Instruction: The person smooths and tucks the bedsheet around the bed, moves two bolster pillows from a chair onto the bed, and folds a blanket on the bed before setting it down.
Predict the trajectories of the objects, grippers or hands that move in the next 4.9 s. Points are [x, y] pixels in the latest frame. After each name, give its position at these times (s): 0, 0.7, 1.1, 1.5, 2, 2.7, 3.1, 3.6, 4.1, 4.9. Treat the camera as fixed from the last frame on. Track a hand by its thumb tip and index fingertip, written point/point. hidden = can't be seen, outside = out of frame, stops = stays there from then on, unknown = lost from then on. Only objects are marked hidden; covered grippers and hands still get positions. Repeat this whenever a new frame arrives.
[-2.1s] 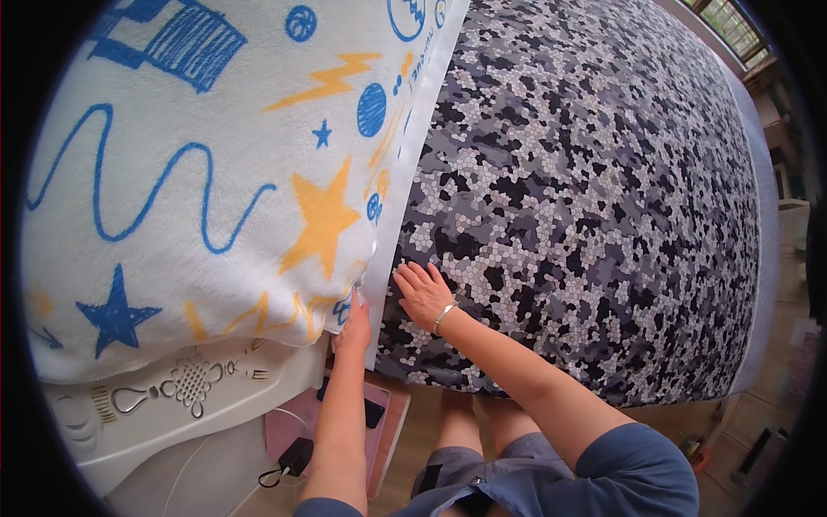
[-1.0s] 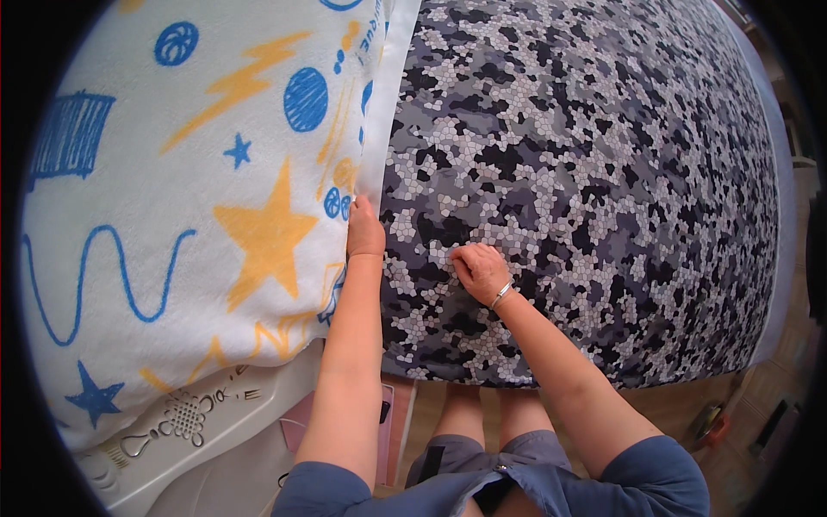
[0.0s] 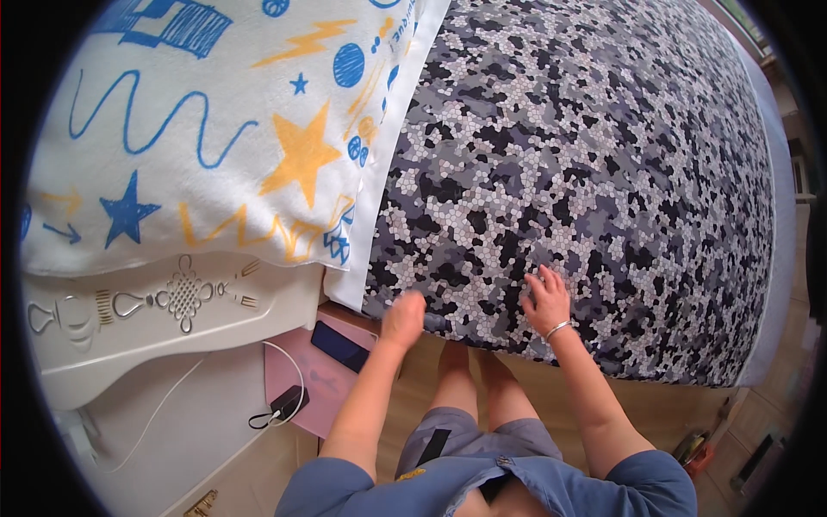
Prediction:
left hand: [420, 303]/[420, 302] [388, 276]/[389, 254] [421, 322]/[444, 297] [455, 347]/[457, 340] [597, 372]/[593, 370] [683, 364]/[678, 365] [686, 428]/[683, 426] [693, 407]/[694, 403] [704, 466]/[704, 464] outside
right hand: [527, 299]/[529, 277] [531, 357]/[542, 331] [527, 382]/[527, 379] [559, 422]/[552, 421] [589, 467]/[585, 465] [625, 474]/[622, 472] [594, 484]/[590, 482] [657, 487]/[654, 484] [651, 509]/[649, 507] outside

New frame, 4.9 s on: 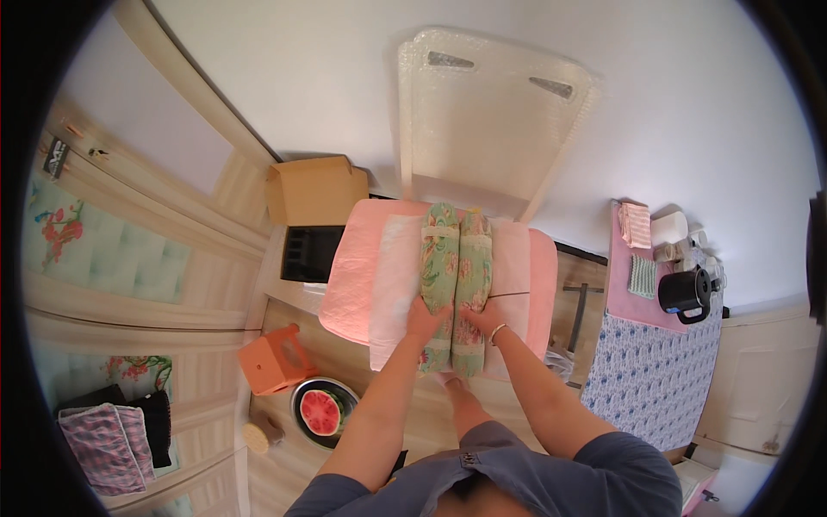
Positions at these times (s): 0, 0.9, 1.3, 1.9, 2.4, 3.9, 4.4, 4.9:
pair of green floral bolster pillows: [455, 287] [394, 417] outside outside outside hidden hidden hidden
left hand: [449, 307]/[430, 294] [406, 413]/[392, 388] outside outside outside unknown
right hand: [463, 311]/[475, 302] [437, 382]/[426, 382] outside/[334, 513] outside outside outside unknown

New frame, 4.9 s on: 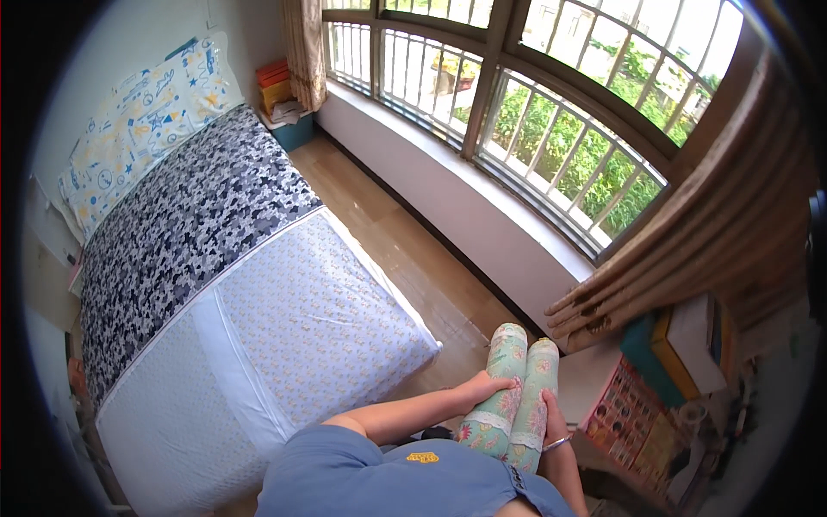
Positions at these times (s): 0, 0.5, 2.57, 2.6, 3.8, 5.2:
pair of green floral bolster pillows: [514, 394] [528, 247] [245, 118] [241, 121] [209, 168] [210, 174]
left hand: [515, 381]/[514, 376] [524, 239]/[521, 249] [245, 124]/[246, 131] [240, 127]/[240, 134] [257, 133]/[252, 132] [224, 179]/[215, 201]
right hand: [546, 388]/[532, 385] [550, 241]/[537, 250] [246, 118]/[247, 127] [242, 122]/[242, 131] [247, 123]/[240, 124] [221, 178]/[213, 182]

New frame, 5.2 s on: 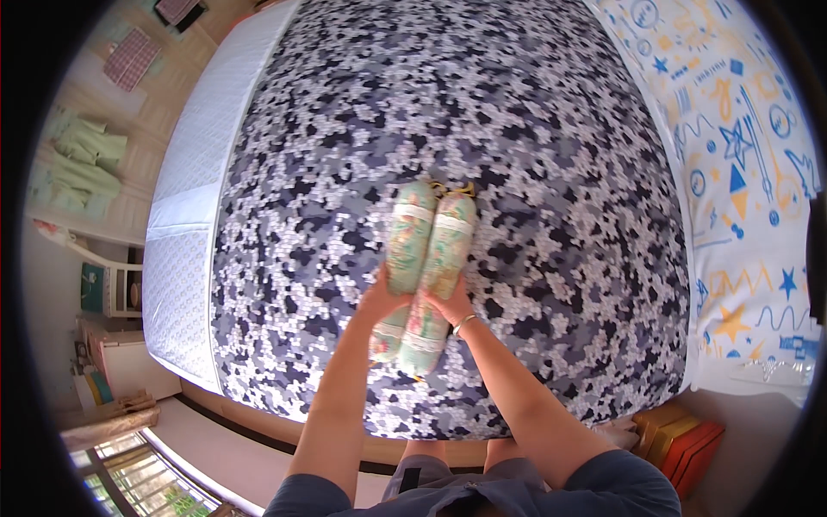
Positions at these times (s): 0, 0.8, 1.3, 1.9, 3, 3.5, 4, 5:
pair of green floral bolster pillows: [424, 274] [436, 251] stops
left hand: [413, 301]/[381, 261] [369, 396]/[372, 372] [371, 460]/[372, 457] [295, 499]/[300, 497] [183, 429]/[186, 429] [131, 356]/[135, 357] [118, 306]/[120, 308] [133, 157]/[135, 160]
right hand: [424, 293]/[453, 267] [466, 356]/[479, 326] [456, 401]/[460, 403] [275, 416]/[282, 414] [155, 367]/[159, 368] [182, 339]/[184, 341] [125, 255]/[126, 259] [171, 136]/[170, 139]

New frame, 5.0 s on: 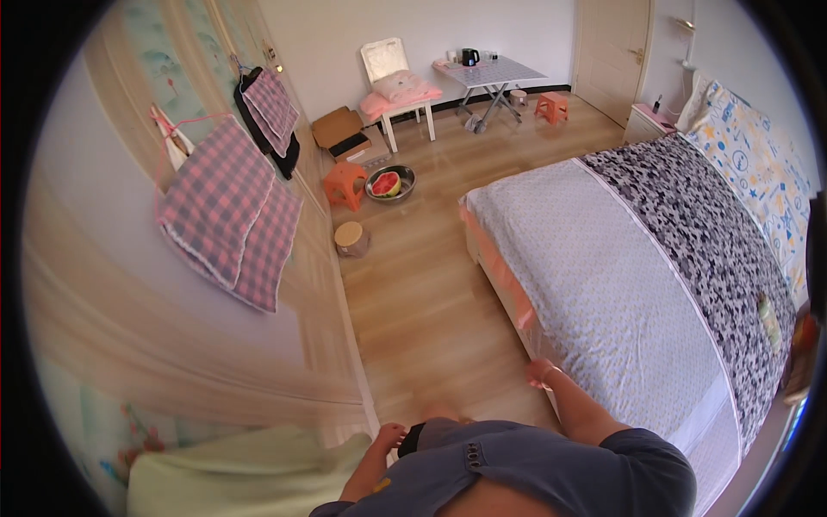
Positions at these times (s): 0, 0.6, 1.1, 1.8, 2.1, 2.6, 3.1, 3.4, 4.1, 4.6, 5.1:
pink flower-print quilted blanket: [399, 87] [399, 87] [399, 87] [399, 87] [399, 87] [407, 84] [405, 81] [417, 70] [468, 70] [518, 84] [576, 106]
left hand: [403, 430]/[405, 433] [381, 271]/[383, 277] [393, 206]/[394, 211] [399, 127]/[401, 130] [400, 115]/[401, 119] [387, 102]/[384, 109] [386, 94]/[388, 99] [396, 79]/[398, 84] [468, 80]/[473, 84] [520, 96]/[522, 101] [582, 122]/[585, 129]
right hand: [525, 371]/[524, 375] [522, 282]/[520, 286] [492, 189]/[491, 193] [479, 141]/[477, 144] [479, 123]/[479, 124] [435, 90]/[443, 95] [419, 83]/[422, 88] [423, 70]/[429, 74] [460, 85]/[467, 93] [507, 99]/[513, 107] [559, 122]/[563, 131]

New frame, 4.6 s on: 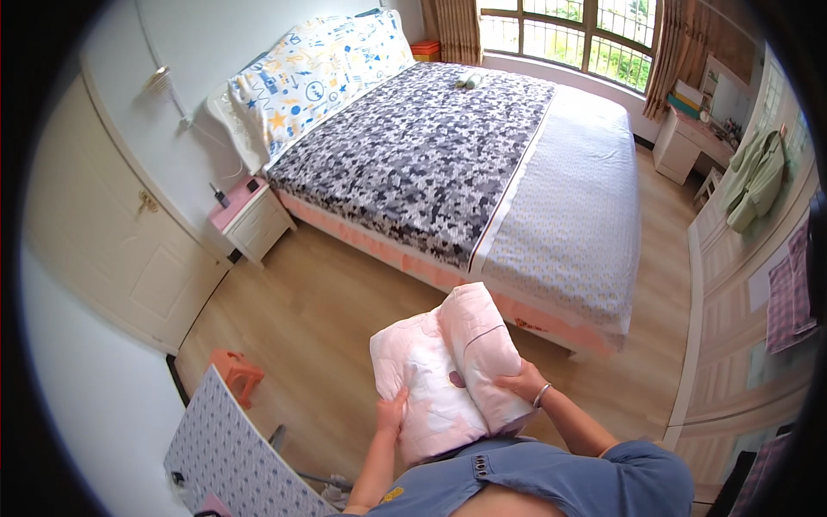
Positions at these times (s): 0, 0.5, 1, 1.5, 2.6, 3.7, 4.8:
pink flower-print quilted blanket: [448, 372] [474, 220] [493, 164] [487, 172] [433, 170] [419, 158] [485, 170]
left hand: [407, 389]/[403, 388] [441, 243]/[440, 244] [462, 180]/[458, 181] [496, 197]/[499, 189] [376, 179]/[374, 184] [379, 165]/[382, 155] [464, 171]/[469, 165]
right hand: [496, 381]/[498, 364] [513, 256]/[519, 251] [516, 212]/[526, 216] [520, 215]/[534, 229] [424, 196]/[433, 198] [425, 199]/[442, 186] [486, 207]/[501, 200]

